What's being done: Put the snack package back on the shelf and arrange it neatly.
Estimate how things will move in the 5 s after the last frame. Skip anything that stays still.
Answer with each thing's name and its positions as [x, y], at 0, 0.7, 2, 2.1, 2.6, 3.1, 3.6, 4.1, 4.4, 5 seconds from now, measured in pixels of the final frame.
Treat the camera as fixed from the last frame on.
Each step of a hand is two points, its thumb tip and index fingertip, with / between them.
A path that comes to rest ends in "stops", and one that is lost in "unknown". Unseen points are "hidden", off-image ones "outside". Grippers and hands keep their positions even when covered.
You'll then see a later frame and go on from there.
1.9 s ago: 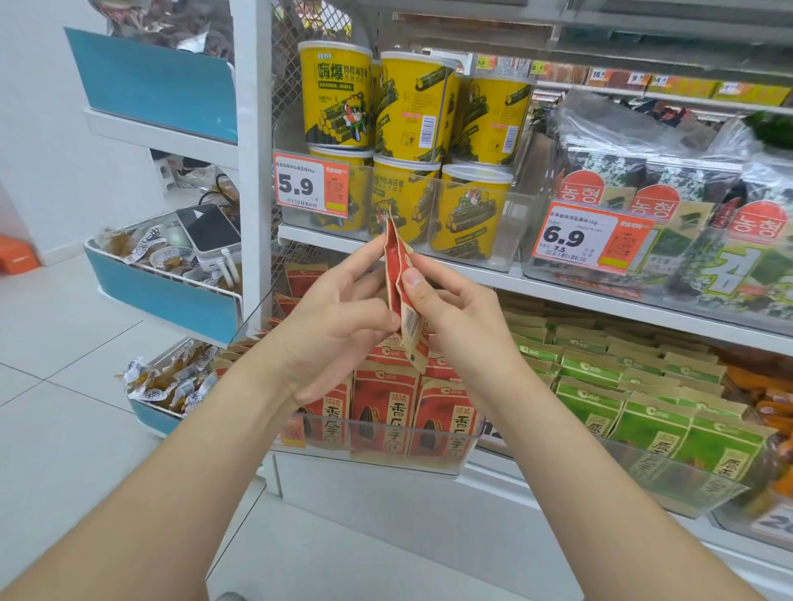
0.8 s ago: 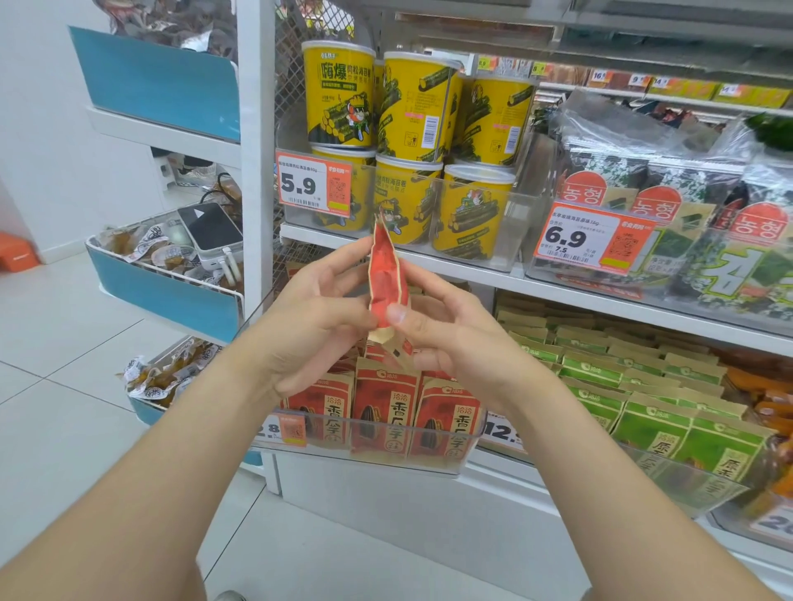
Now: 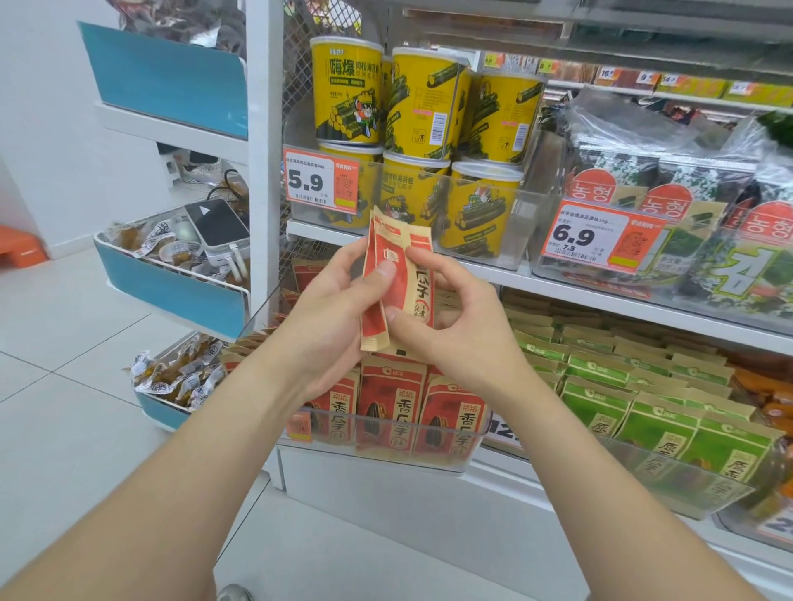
red sunflower seed packet: [398, 280] [403, 286] [400, 278] [400, 277] [405, 270] [412, 257] [423, 262] [400, 265] [395, 273] [373, 313]
left hand: [387, 266]/[399, 241] [369, 267]/[388, 281] [371, 259]/[388, 284] [372, 259]/[388, 284] [375, 269]/[398, 293] [373, 327]/[386, 338] [392, 304]/[383, 295] [405, 311]/[403, 305] [391, 332]/[410, 324] [386, 265]/[379, 258]
right hand: [393, 313]/[411, 251] [418, 286]/[409, 289] [416, 316]/[407, 282] [417, 316]/[408, 282] [423, 304]/[419, 270] [427, 294]/[430, 257] [432, 294]/[441, 259] [417, 311]/[396, 288] [412, 319]/[390, 294] [395, 360]/[385, 281]

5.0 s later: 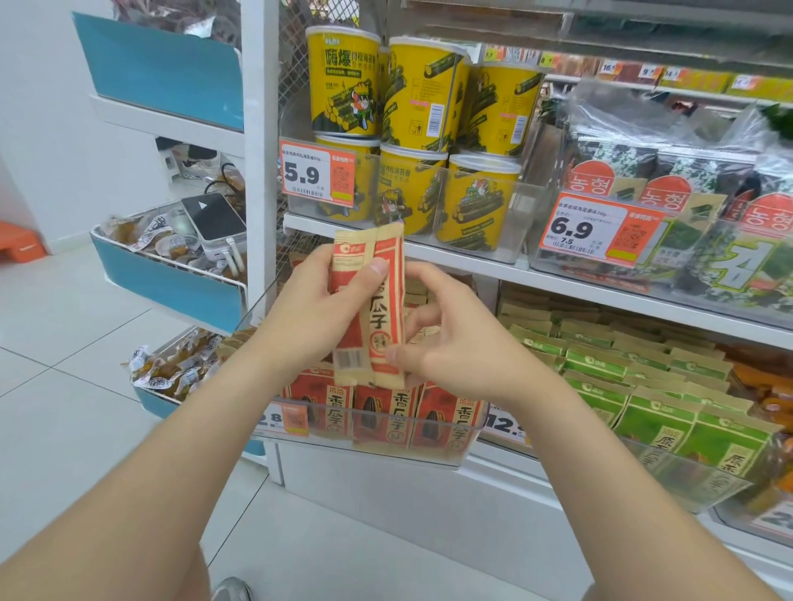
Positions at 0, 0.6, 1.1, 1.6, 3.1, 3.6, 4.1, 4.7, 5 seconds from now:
red sunflower seed packet: [369, 306] [398, 312] [407, 313] [397, 333] [379, 258] [405, 255] [412, 266] [400, 300] [395, 298]
left hand: [382, 258]/[376, 251] [376, 259]/[406, 268] [406, 270]/[371, 239] [390, 274]/[381, 268] [370, 250]/[382, 246] [414, 307]/[418, 245] [391, 267]/[412, 260] [376, 258]/[366, 288] [351, 219]/[351, 285]
right hand: [391, 353]/[381, 274] [428, 274]/[418, 281] [435, 263]/[426, 263] [410, 272]/[397, 283] [393, 290]/[399, 265] [420, 269]/[417, 297] [379, 307]/[435, 255] [435, 234]/[444, 271] [428, 231]/[440, 265]

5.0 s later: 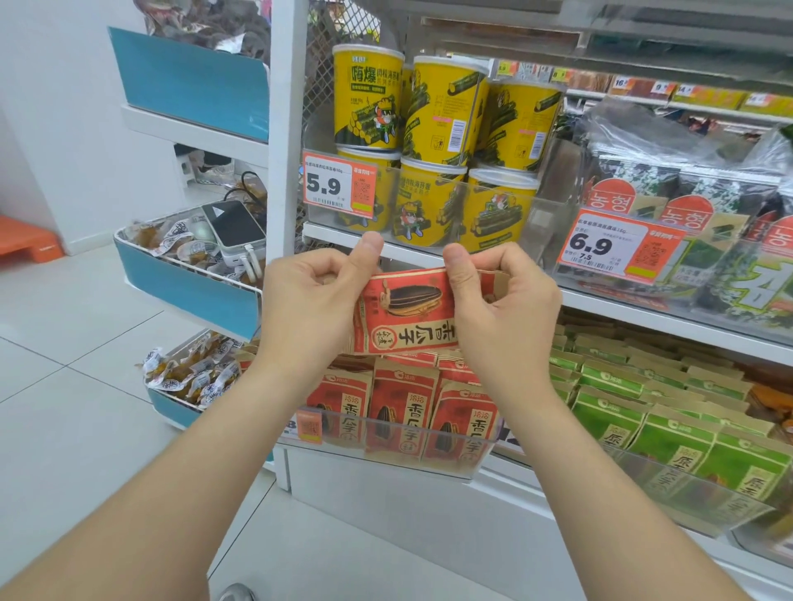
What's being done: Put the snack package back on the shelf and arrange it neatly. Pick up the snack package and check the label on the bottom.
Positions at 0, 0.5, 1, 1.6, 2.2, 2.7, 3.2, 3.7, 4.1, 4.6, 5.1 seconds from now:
red sunflower seed packet: [415, 310] [410, 305] [406, 274] [355, 297] [350, 297] [348, 292] [368, 291] stops
red sunflower seed packet: [400, 408] [400, 408] [400, 408] [400, 408] [400, 408] [400, 408] [400, 408] [400, 408] [441, 308] [419, 326] [415, 330]
left hand: [376, 233]/[372, 296] [372, 253]/[388, 283] [332, 307]/[342, 303] [356, 390]/[343, 349] [353, 390]/[343, 348] [349, 377]/[338, 341] [348, 361]/[345, 328] [371, 374]/[384, 346] [375, 356]/[386, 344] [387, 274]/[399, 289] [420, 275]/[420, 288]
right hand: [451, 246]/[461, 278] [425, 277]/[438, 268] [418, 280]/[428, 268] [390, 290]/[368, 276] [380, 291]/[366, 288] [366, 297]/[363, 293] [415, 303]/[397, 308] [420, 383]/[409, 371] [476, 291]/[474, 272] [453, 289]/[462, 280] [431, 301]/[422, 307]

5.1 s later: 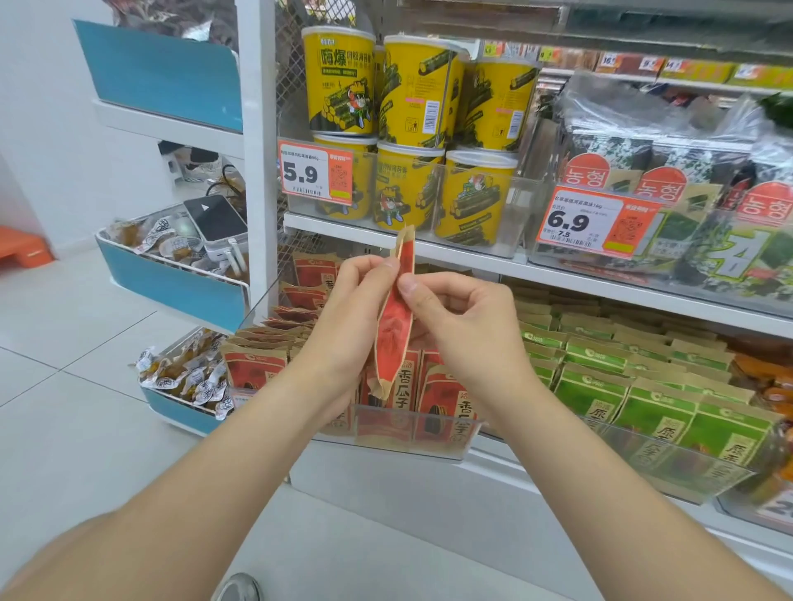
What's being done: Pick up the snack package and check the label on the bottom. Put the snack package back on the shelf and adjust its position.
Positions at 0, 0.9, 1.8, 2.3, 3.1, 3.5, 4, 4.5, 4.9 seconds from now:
red sunflower seed packet: [394, 313] [393, 325] [374, 300] [395, 263] [397, 265] [394, 282] [380, 278] [417, 263] [424, 276]
left hand: [396, 258]/[398, 272] [383, 267]/[405, 289] [353, 234]/[380, 254] [402, 299]/[391, 283] [398, 312]/[393, 286] [410, 325]/[386, 281] [381, 272]/[351, 240] [411, 341]/[412, 276] [420, 363]/[428, 307]
right hand: [408, 283]/[400, 290] [404, 300]/[410, 303] [379, 316]/[378, 273] [419, 274]/[415, 290] [414, 276]/[403, 299] [414, 294]/[409, 285] [409, 286]/[404, 281] [443, 267]/[439, 268] [448, 261]/[430, 282]

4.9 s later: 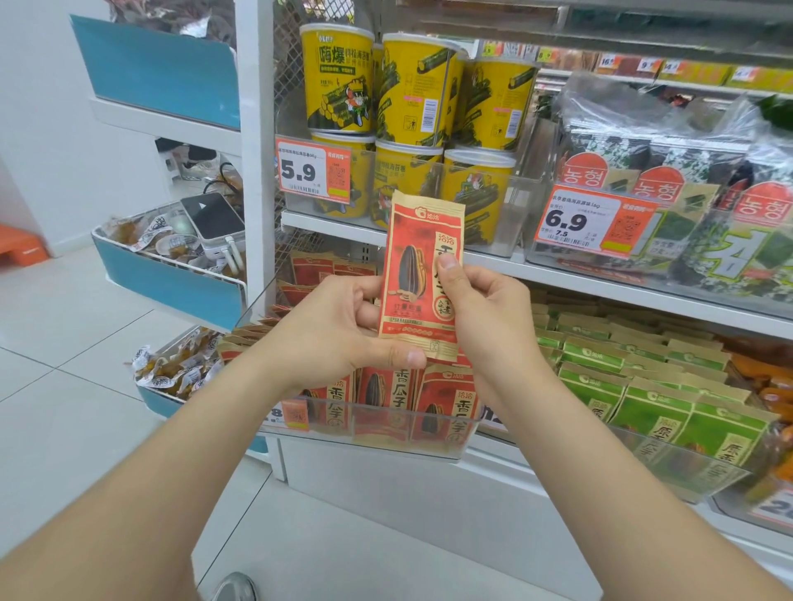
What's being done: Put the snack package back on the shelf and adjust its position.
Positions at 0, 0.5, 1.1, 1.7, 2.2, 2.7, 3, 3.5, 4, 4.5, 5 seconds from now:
red sunflower seed packet: [421, 275] [427, 253] [408, 300] [403, 287] [402, 273] [375, 317] [401, 342] [409, 341] [408, 336] [415, 336] [427, 311]
left hand: [418, 362]/[426, 306] [407, 312]/[424, 282] [404, 272]/[401, 259] [407, 282]/[427, 280] [406, 296]/[394, 253] [388, 263]/[385, 259] [417, 284]/[415, 279] [427, 290]/[413, 266] [429, 310]/[393, 277] [408, 290]/[396, 279] [437, 306]/[408, 259]
right hand: [446, 260]/[428, 281] [451, 254]/[464, 227] [420, 271]/[391, 281] [414, 264]/[409, 303] [422, 276]/[418, 318] [380, 315]/[397, 357] [430, 269]/[415, 289] [437, 259]/[421, 284] [436, 297]/[428, 300] [432, 286]/[427, 292] [463, 259]/[448, 268]

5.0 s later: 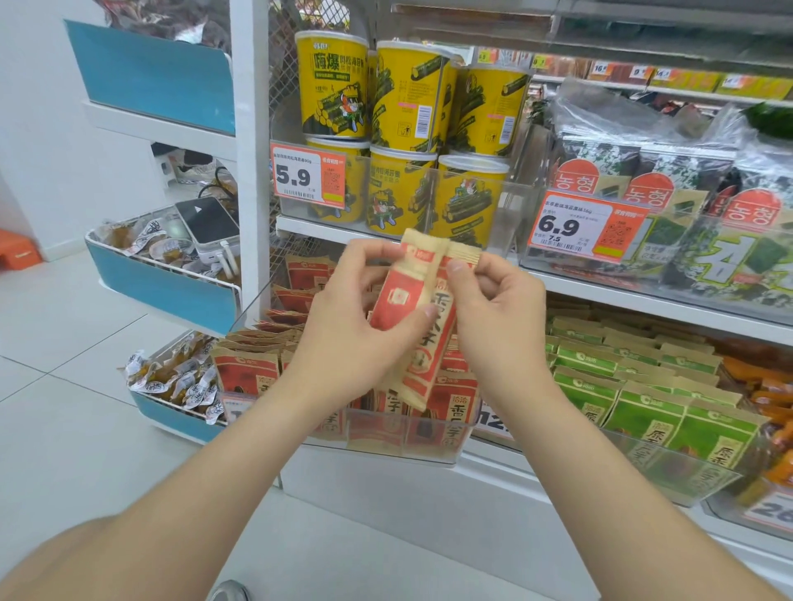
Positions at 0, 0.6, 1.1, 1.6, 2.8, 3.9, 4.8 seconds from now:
red sunflower seed packet: [421, 316] [408, 300] [423, 314] [412, 315] [424, 356] [398, 339] [378, 405]
left hand: [431, 311]/[402, 264] [389, 267]/[397, 278] [395, 267]/[412, 260] [390, 258]/[406, 268] [376, 274]/[362, 308] [363, 361]/[348, 368] [370, 381]/[372, 384]
right hand: [457, 264]/[442, 272] [413, 315]/[400, 266] [419, 270]/[436, 252] [413, 270]/[434, 266] [433, 279]/[423, 289] [395, 324]/[407, 318] [406, 355]/[397, 371]

